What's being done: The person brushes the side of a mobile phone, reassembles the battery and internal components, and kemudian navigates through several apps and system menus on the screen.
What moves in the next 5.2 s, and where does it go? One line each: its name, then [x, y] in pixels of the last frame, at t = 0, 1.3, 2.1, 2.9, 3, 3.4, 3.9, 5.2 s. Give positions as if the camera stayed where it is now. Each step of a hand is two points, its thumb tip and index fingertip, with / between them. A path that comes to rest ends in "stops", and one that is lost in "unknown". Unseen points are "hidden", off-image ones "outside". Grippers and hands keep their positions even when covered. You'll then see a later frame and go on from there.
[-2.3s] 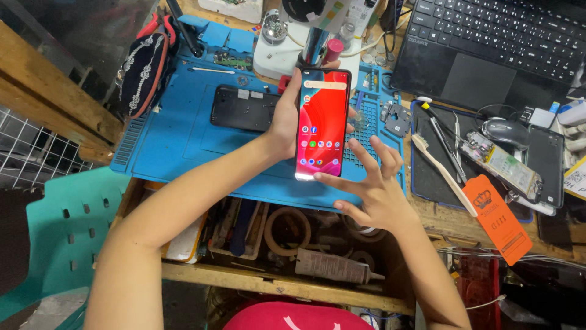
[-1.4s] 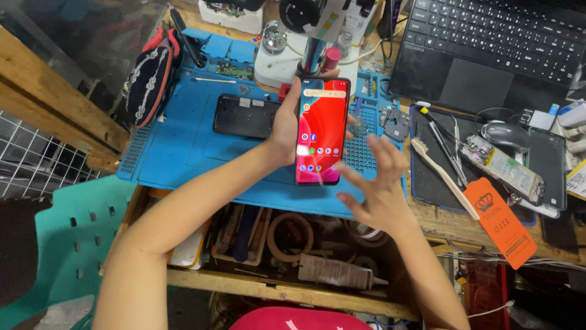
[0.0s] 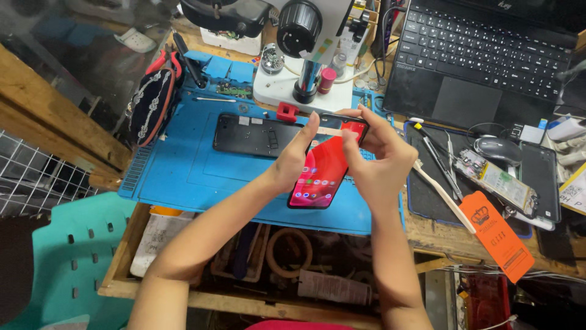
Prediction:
smartphone with red wallpaper: [326, 162] [328, 165] [331, 164] [322, 159] [323, 157] [321, 151] [312, 145] [328, 157]
left hand: [312, 114]/[348, 124] [315, 124]/[357, 117] [315, 131]/[354, 120] [288, 109]/[337, 107] [287, 115]/[332, 109] [278, 106]/[328, 95] [261, 106]/[319, 96] [288, 128]/[336, 109]
right hand: [348, 131]/[362, 106] [352, 121]/[362, 107] [335, 133]/[362, 113] [353, 138]/[361, 100] [329, 167]/[335, 126] [319, 202]/[322, 171] [333, 212]/[335, 183] [329, 167]/[337, 135]

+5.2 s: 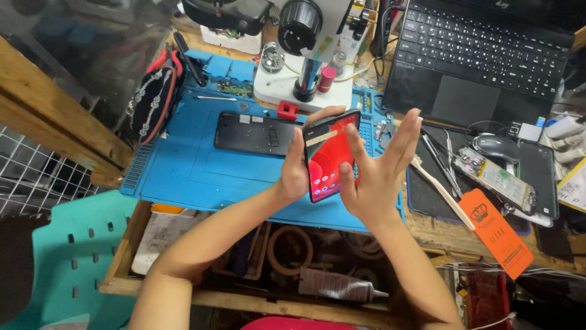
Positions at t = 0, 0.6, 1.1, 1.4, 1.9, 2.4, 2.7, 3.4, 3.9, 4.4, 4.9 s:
smartphone with red wallpaper: [331, 155] [334, 155] [330, 165] [328, 171] [328, 172] [330, 171] stops
left hand: [291, 126]/[338, 107] [297, 138]/[343, 115] [290, 113]/[345, 122] [333, 153]/[346, 143] [333, 153]/[345, 145] [336, 155]/[343, 146] [336, 154]/[344, 147] [340, 155]/[345, 145] [341, 157]/[346, 146] [343, 174]/[350, 149] [344, 171]/[349, 147]
right hand: [331, 165]/[339, 133] [329, 181]/[332, 156] [370, 164]/[365, 152] [362, 176]/[360, 170] [358, 178]/[356, 174] [360, 178]/[359, 173] [362, 178]/[360, 174] stops

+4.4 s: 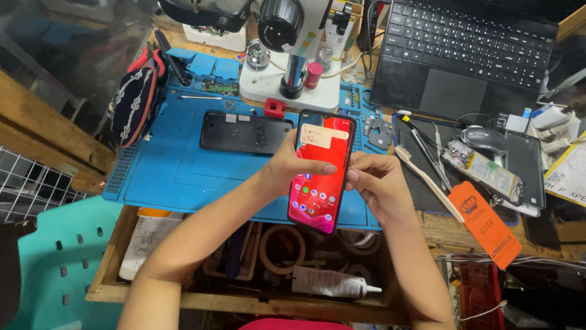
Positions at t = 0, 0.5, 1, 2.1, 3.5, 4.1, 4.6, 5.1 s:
left hand: [331, 171]/[337, 146] [332, 169]/[336, 144] [334, 170]/[341, 148] [333, 172]/[345, 149] [333, 175]/[342, 152] [337, 176]/[346, 152] [305, 114]/[345, 138] [303, 113]/[337, 124]

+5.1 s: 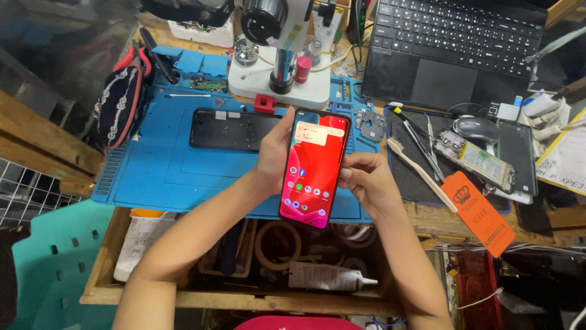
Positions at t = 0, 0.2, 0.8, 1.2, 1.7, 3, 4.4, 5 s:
smartphone with red wallpaper: [315, 169] [314, 169] [314, 166] [315, 163] [315, 161] [312, 158] stops
left hand: [290, 108]/[325, 118] [289, 110]/[324, 118] [285, 111]/[324, 121] [286, 118]/[324, 128] [290, 132]/[327, 129] [291, 137]/[330, 122] [289, 139]/[328, 119] [288, 134]/[323, 115]
right hand: [345, 171]/[343, 163] [345, 171]/[344, 164] [347, 164]/[344, 157] [347, 162]/[344, 156] [346, 159]/[349, 148] [322, 167]/[315, 142] [348, 150]/[339, 123] [348, 156]/[341, 135]

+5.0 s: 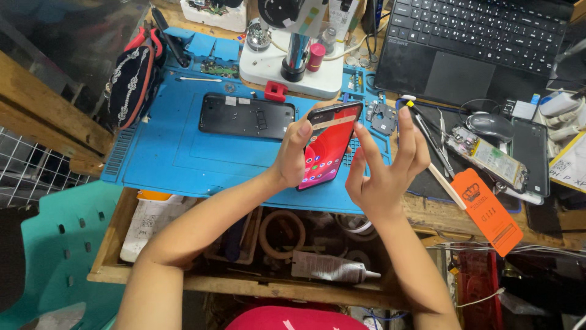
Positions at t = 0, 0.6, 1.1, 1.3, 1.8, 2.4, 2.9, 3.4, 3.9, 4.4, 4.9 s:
left hand: [306, 122]/[341, 104] [302, 116]/[343, 115] [307, 116]/[340, 127] [305, 116]/[340, 129] [307, 124]/[327, 125] [303, 114]/[338, 132] [305, 116]/[335, 135] [305, 117]/[343, 126] [305, 117]/[341, 125] [302, 117]/[335, 128] [300, 116]/[331, 127]
right hand: [364, 149]/[358, 126] [369, 164]/[365, 142] [380, 134]/[372, 123] [378, 139]/[370, 128] [366, 160]/[356, 149] [362, 163]/[352, 154] [318, 202]/[303, 189] [389, 148]/[418, 114] [357, 158]/[350, 127] [349, 157]/[338, 129] [333, 162]/[319, 137]

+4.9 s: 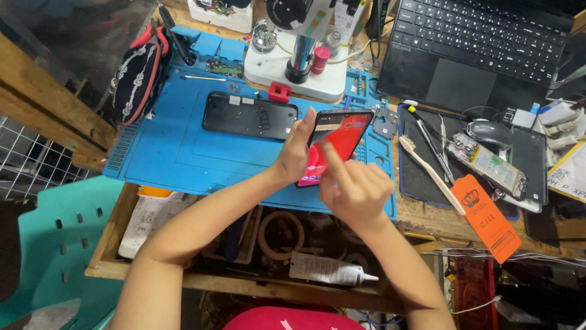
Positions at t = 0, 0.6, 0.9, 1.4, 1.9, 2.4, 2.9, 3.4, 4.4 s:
smartphone with red wallpaper: [332, 147] [331, 149] [331, 148] [332, 147] [331, 145] [315, 132] [316, 132] [324, 142] [327, 148]
left hand: [305, 115]/[336, 128] [309, 119]/[332, 120] [307, 114]/[341, 127] [306, 113]/[339, 125] [307, 115]/[326, 105] [276, 84]/[331, 91] [276, 84]/[331, 94] [292, 89]/[344, 103] [301, 92]/[351, 109]
right hand: [337, 162]/[325, 137] [356, 151]/[345, 121] [339, 155]/[326, 126] [344, 156]/[337, 123] [347, 176]/[338, 148] [315, 200]/[311, 176] [341, 184]/[347, 163] [328, 203]/[320, 186] [332, 196]/[322, 181]

